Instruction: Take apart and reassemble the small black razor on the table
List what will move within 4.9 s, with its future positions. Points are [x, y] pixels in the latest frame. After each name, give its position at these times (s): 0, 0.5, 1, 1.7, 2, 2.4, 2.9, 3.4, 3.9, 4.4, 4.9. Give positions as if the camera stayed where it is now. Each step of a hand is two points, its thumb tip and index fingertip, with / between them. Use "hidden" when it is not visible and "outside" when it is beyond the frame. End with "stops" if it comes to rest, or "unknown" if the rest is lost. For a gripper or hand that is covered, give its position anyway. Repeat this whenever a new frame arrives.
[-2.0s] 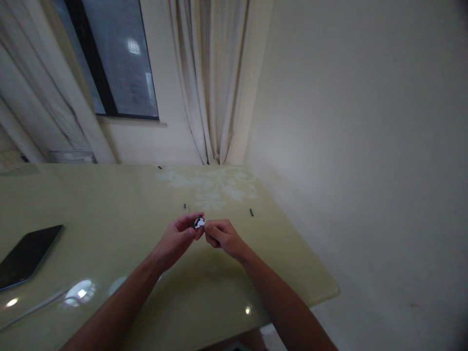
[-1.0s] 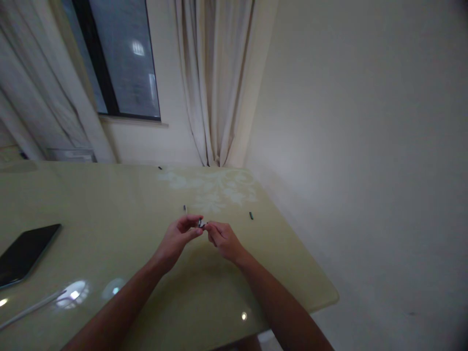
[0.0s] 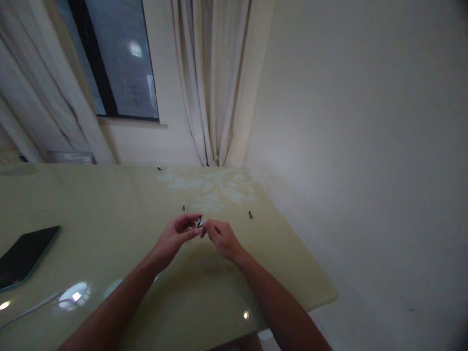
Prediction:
black and silver razor handle: [203, 225] [205, 225] [210, 227] [210, 231] [210, 232] [211, 231] [207, 222] stops
left hand: [201, 229]/[201, 216] [203, 229]/[203, 217] [202, 227]/[204, 215] [202, 230]/[205, 225] [202, 231]/[204, 226] [204, 230]/[205, 225] [200, 224]/[198, 215] [198, 224]/[197, 214] [198, 223]/[197, 212] [199, 225]/[197, 213] [195, 219]/[197, 213]
right hand: [205, 223]/[202, 238] [205, 224]/[205, 238] [203, 228]/[208, 237] [201, 235]/[206, 236] [201, 237]/[209, 238] [207, 234]/[212, 238] [204, 222]/[206, 228] [203, 220]/[200, 226] [204, 220]/[203, 225] stops

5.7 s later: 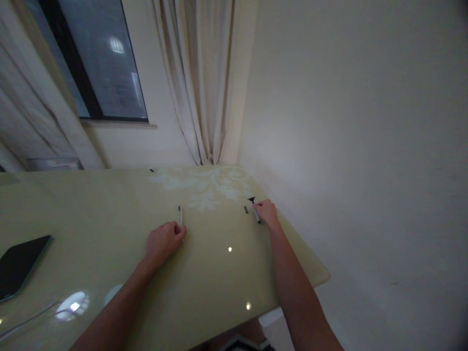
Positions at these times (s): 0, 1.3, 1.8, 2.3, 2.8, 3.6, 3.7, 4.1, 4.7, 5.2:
white toothbrush with dark bristles: [181, 222] [259, 202] [214, 214] [217, 214] [213, 216] [207, 228] [208, 223] stops
small razor blade cartridge: [246, 210] [237, 211] [194, 219] [205, 220] [203, 222] [195, 220] stops
left hand: [186, 226]/[178, 237] [238, 214]/[237, 211] [200, 223]/[193, 214] [207, 224]/[204, 219] [205, 226]/[204, 216] [198, 225]/[197, 215] stops
right hand: [254, 204]/[254, 207] [249, 188]/[239, 196] [200, 215]/[200, 221] [208, 214]/[211, 219] [207, 213]/[206, 222] [205, 223]/[212, 233] [205, 222]/[211, 233] [205, 222]/[211, 232] [206, 221]/[210, 229] [206, 221]/[209, 228]

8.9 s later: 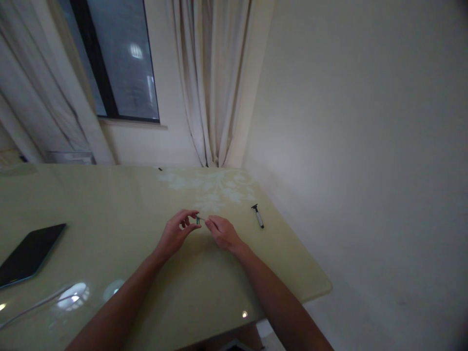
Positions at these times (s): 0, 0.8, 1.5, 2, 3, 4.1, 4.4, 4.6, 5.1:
white toothbrush with dark bristles: [211, 222] [211, 221] [208, 225] [208, 224] [212, 222] [214, 220] [244, 202] [265, 206] [265, 211]
small razor blade cartridge: [197, 220] [197, 220] [194, 215] [195, 216] [194, 217] [199, 219] [191, 212] [193, 221] [245, 215]
left hand: [199, 222]/[198, 214] [198, 222]/[197, 214] [196, 220]/[195, 213] [196, 221]/[195, 212] [196, 220]/[194, 212] [200, 224]/[199, 214] [194, 218]/[194, 212] [197, 219]/[200, 219] [242, 221]/[248, 214]
right hand: [207, 221]/[212, 230] [207, 218]/[210, 228] [204, 222]/[208, 231] [205, 222]/[208, 231] [207, 221]/[207, 229] [208, 217]/[206, 224] [242, 202]/[236, 202] [264, 205]/[259, 204] [267, 212]/[264, 213]

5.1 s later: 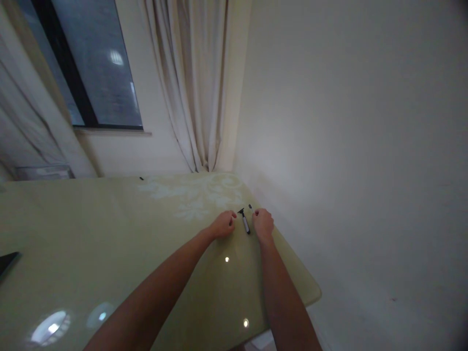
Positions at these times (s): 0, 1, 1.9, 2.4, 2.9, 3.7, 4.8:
right hand: [256, 214]/[254, 216] [245, 217]/[246, 218] [241, 220]/[235, 219] [238, 220]/[235, 220] [247, 214]/[244, 212] [248, 214]/[248, 217] [247, 214]/[249, 218]

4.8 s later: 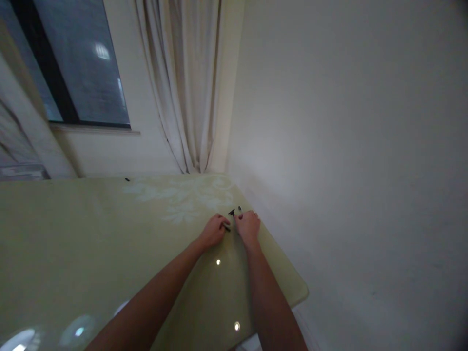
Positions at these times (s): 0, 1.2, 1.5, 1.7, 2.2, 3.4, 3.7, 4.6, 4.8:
black and silver razor handle: [234, 218] [231, 218] [185, 231] [159, 236] [154, 234] [138, 238] [138, 239] [135, 237] [165, 225]
white toothbrush with dark bristles: [241, 210] [241, 210] [241, 210] [241, 210] [241, 210] [136, 233] [129, 235] [114, 236] [114, 236]
small razor blade cartridge: [227, 229] [149, 233] [129, 238] [128, 240] [121, 239] [112, 239] stops
left hand: [223, 227]/[230, 225] [152, 237]/[155, 230] [130, 241]/[135, 234] [131, 240]/[138, 233] [127, 241]/[133, 233] [137, 243]/[130, 251] [125, 237]/[119, 244] [138, 239]/[134, 249] [164, 235]/[162, 242]
right hand: [238, 216]/[240, 219] [232, 218]/[233, 221] [186, 230]/[188, 232] [160, 235]/[162, 237] [212, 214]/[213, 217] [153, 246]/[154, 238] [147, 248]/[152, 237] [174, 235]/[177, 244] [175, 221]/[169, 235]

